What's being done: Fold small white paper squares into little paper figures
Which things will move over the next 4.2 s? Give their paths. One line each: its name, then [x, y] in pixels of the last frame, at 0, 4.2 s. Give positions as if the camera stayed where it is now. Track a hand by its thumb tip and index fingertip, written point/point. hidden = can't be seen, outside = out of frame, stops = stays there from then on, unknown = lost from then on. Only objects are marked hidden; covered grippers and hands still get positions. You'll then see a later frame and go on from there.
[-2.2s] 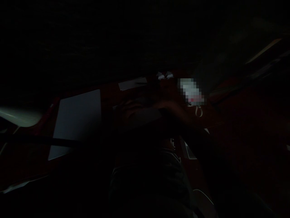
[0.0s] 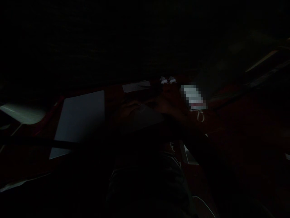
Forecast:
left hand: [135, 110]/[141, 109] [143, 116]/[148, 112]
right hand: [147, 106]/[140, 106] [150, 103]/[148, 105]

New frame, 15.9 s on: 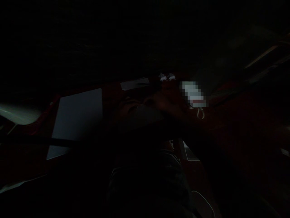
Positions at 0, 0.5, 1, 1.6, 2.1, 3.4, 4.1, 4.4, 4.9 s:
left hand: [136, 108]/[141, 106] [136, 108]/[141, 107] [136, 108]/[141, 106] [134, 109]/[142, 107] [135, 109]/[143, 108] [133, 110]/[144, 107] [137, 107]/[138, 98] [138, 109]/[136, 102] [138, 109]/[136, 98]
right hand: [145, 104]/[140, 105] [146, 105]/[141, 105] [148, 104]/[142, 105] [149, 103]/[143, 105] [149, 105]/[143, 104] [147, 103]/[142, 105] [144, 104]/[142, 101] [145, 105]/[141, 102] [143, 106]/[138, 100]

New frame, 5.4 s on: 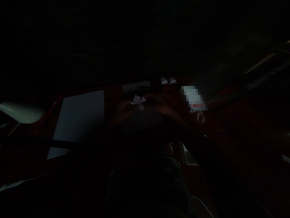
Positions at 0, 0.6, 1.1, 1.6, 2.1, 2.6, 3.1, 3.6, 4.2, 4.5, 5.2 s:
small white folded paper: [139, 102] [139, 105] [139, 105] [139, 106] [139, 101] [140, 101] [138, 102] [143, 106] [147, 110] [144, 111] [142, 112]
right hand: [139, 105]/[143, 102] [139, 109]/[138, 100] [138, 106]/[142, 108] [138, 108]/[142, 109] [138, 101]/[142, 103] [144, 100]/[144, 102] [143, 95]/[141, 96] [142, 100]/[142, 99] [147, 102]/[141, 103] [146, 107]/[141, 107] [147, 112]/[143, 111]

